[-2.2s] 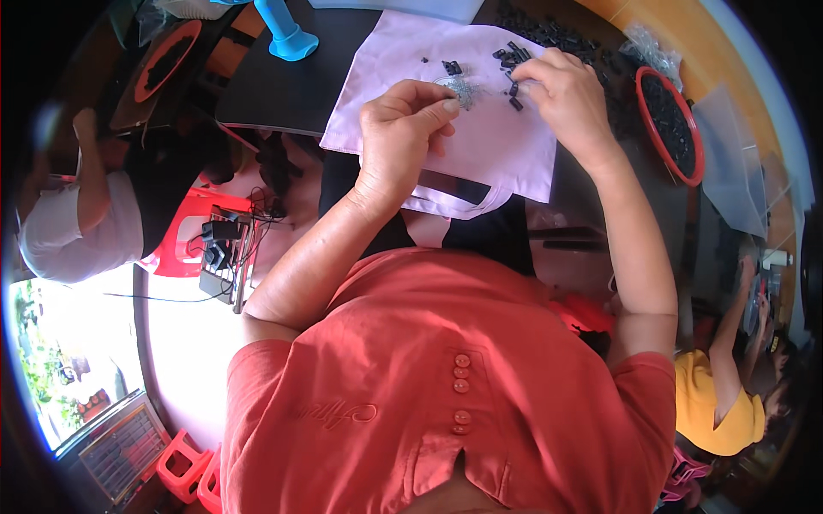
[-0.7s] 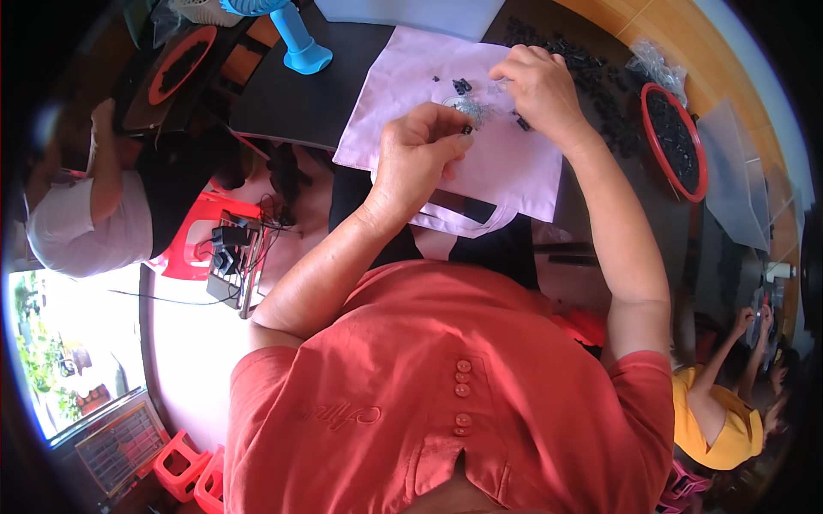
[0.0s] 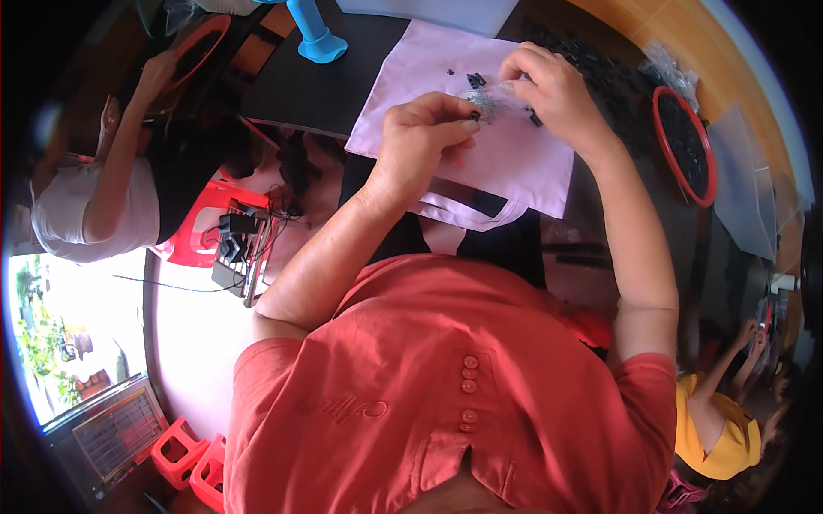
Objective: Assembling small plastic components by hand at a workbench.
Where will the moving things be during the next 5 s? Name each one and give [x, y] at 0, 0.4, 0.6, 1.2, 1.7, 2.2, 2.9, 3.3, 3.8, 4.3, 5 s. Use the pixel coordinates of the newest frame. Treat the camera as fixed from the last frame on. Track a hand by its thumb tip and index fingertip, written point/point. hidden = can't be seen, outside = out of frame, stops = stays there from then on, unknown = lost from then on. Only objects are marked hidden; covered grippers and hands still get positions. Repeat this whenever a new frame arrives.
small black plastic housing: [475, 116] [475, 116] [476, 116] [477, 124] [479, 128] [481, 128] [478, 132] [470, 133] [470, 133] [468, 131] [501, 130]
left hand: [472, 125]/[475, 116] [472, 122]/[473, 115] [472, 124]/[474, 114] [476, 133]/[476, 122] [477, 139]/[479, 127] [479, 139]/[479, 127] [476, 143]/[479, 128] [468, 142]/[471, 128] [467, 140]/[472, 129] [466, 140]/[470, 129] [496, 138]/[498, 129]
right hand: [513, 81]/[517, 79] [490, 107]/[489, 105] [496, 115]/[489, 111] [555, 112]/[551, 112] [548, 98]/[536, 95] [492, 76]/[478, 71] [568, 79]/[557, 68] [621, 79]/[616, 66] [639, 140]/[639, 138] [623, 131]/[622, 123] [551, 134]/[550, 125]

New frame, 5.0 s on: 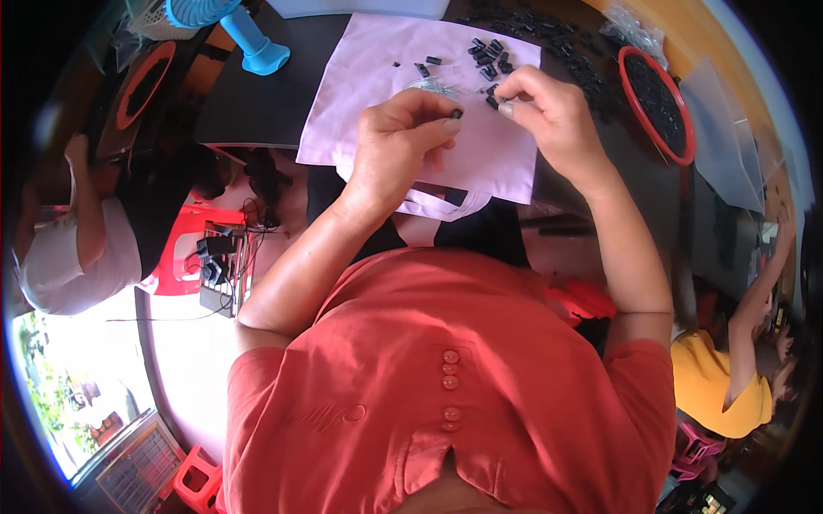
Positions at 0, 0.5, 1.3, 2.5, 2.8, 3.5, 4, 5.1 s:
thin black plastic insert: [503, 100] [469, 96] hidden hidden hidden hidden hidden hidden
left hand: [453, 123]/[454, 113] [459, 110]/[462, 105] [463, 121]/[461, 115] [458, 107]/[464, 110] [462, 112]/[466, 114] outside [495, 150]/[496, 141] [418, 94]/[434, 102]
right hand: [512, 110]/[509, 101] [487, 94]/[467, 81] [468, 108]/[446, 99] [473, 119]/[472, 94] [467, 119]/[473, 102] [605, 63]/[616, 53] [543, 79]/[545, 75] [499, 84]/[487, 77]

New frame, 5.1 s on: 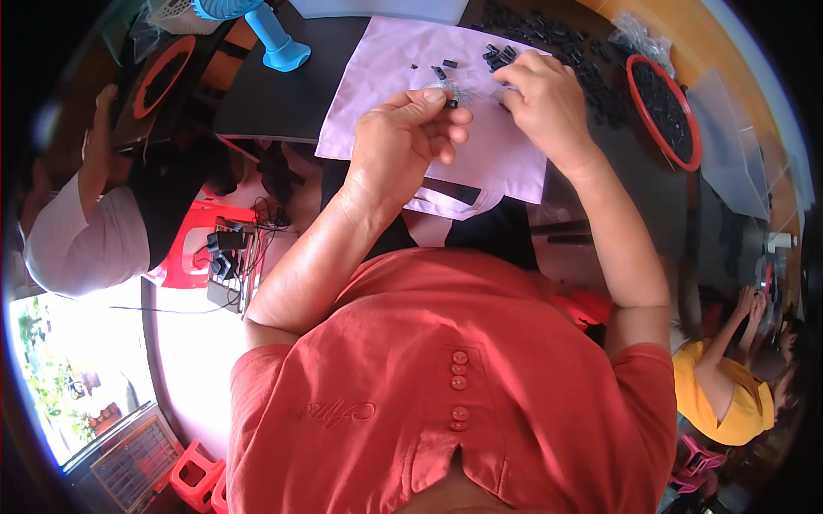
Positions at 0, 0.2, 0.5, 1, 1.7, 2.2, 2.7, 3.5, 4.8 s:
small black plastic housing: [451, 104] [455, 100] [455, 100] [478, 99] [474, 107] [482, 117] [507, 131] stops
left hand: [434, 94]/[449, 102] [435, 95]/[449, 99] [446, 104]/[455, 97] [466, 100]/[470, 96] [467, 112]/[465, 104] [468, 114]/[471, 112] [496, 125]/[503, 129] [497, 130]/[500, 127] [503, 129]/[504, 125]
right hand: [511, 87]/[500, 80] [503, 91]/[495, 85] [504, 87]/[498, 83] [494, 90]/[488, 83] [492, 112]/[482, 99] [497, 126]/[489, 110] [525, 132]/[515, 118] [623, 85]/[621, 81] [622, 83]/[619, 78]

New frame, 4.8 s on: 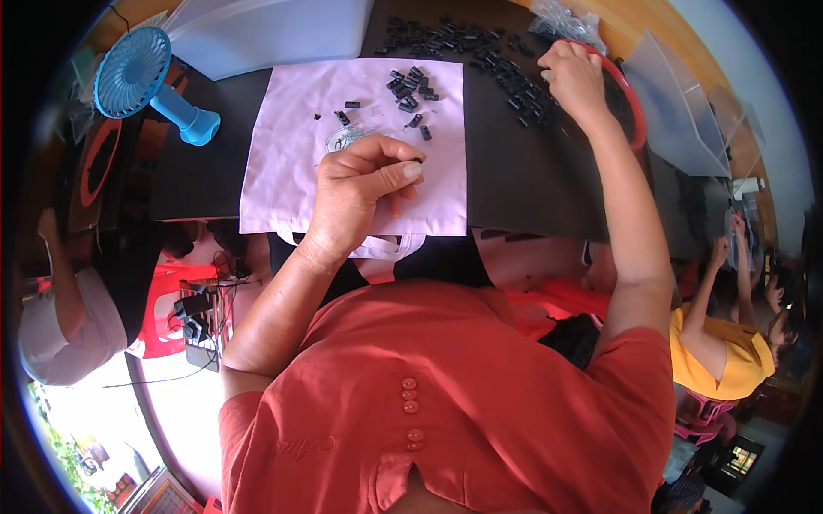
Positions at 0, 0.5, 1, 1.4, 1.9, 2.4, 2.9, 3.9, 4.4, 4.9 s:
small black plastic housing: [417, 162] [416, 161] [416, 146] [406, 131] [406, 134] [418, 138] [423, 133] [415, 145] [419, 140] [419, 139]
thin black plastic insert: hidden hidden [439, 103] [405, 126] [405, 129] hidden hidden hidden hidden hidden
left hand: [414, 166]/[416, 160] [414, 165]/[415, 160] [409, 150]/[413, 149] [399, 139]/[404, 139] [400, 141]/[403, 142] [417, 146]/[416, 140] [422, 148]/[422, 139] [408, 151]/[411, 142] [409, 144]/[414, 140] [415, 146]/[420, 145]
right hand: [549, 73]/[545, 68] [549, 80]/[547, 77] [456, 108]/[446, 98] [410, 130]/[404, 121] [416, 130]/[412, 125] [427, 130]/[418, 126] [428, 131]/[425, 122] [428, 149]/[419, 136] stops

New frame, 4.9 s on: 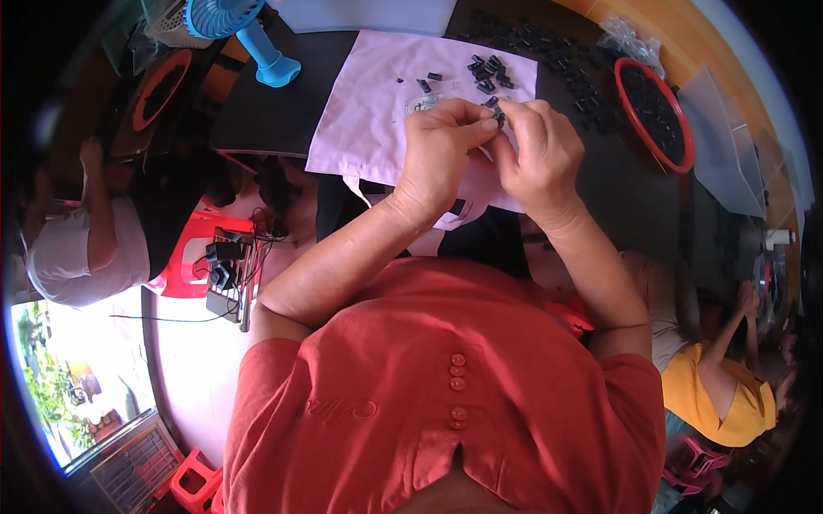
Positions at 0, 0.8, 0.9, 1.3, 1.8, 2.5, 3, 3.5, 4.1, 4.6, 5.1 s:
small black plastic housing: [499, 117] outside outside hidden hidden hidden hidden hidden hidden hidden hidden
left hand: [494, 123]/[498, 124] outside outside outside [543, 130]/[558, 119] [427, 158]/[435, 149] [426, 160]/[433, 150] [456, 83]/[459, 75] [482, 105]/[486, 97] [491, 95]/[493, 87] [485, 105]/[487, 94]
right hand: [501, 126]/[503, 106] [610, 127]/[620, 107] [622, 130]/[631, 115] [653, 144]/[661, 150] [640, 150]/[644, 151] [529, 116]/[530, 112] [472, 103]/[472, 103] [528, 63]/[528, 62] [536, 71]/[538, 67] [524, 85]/[520, 81] [506, 98]/[506, 93]

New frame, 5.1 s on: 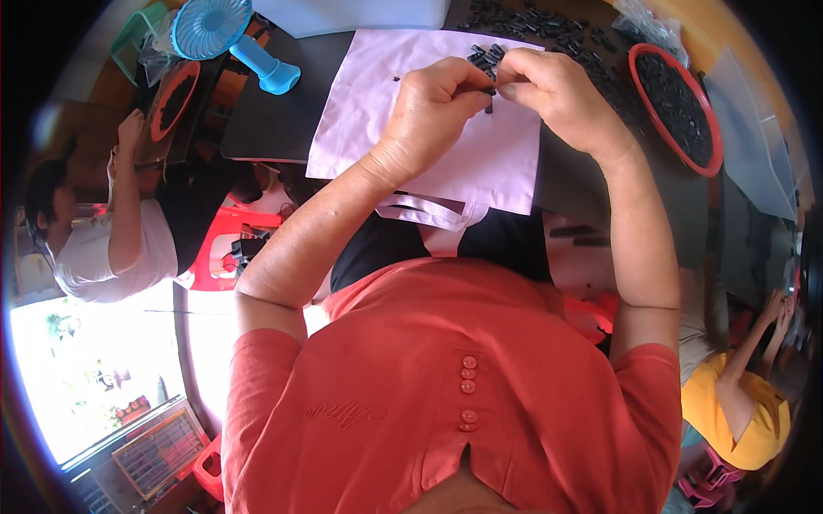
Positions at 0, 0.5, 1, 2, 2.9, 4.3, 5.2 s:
small black plastic housing: [491, 90] [459, 89] [456, 127] [462, 134] [457, 137] [456, 137] hidden
left hand: [484, 98]/[486, 87] [459, 102]/[458, 91] [454, 140]/[457, 124] [458, 145]/[464, 131] [451, 149]/[458, 135] [451, 151]/[455, 136] unknown
right hand: [504, 89]/[506, 83] [502, 78]/[503, 74] [509, 86]/[505, 87] [517, 60]/[511, 56] [620, 80]/[615, 73] [580, 43]/[576, 41] [581, 47]/[581, 46]

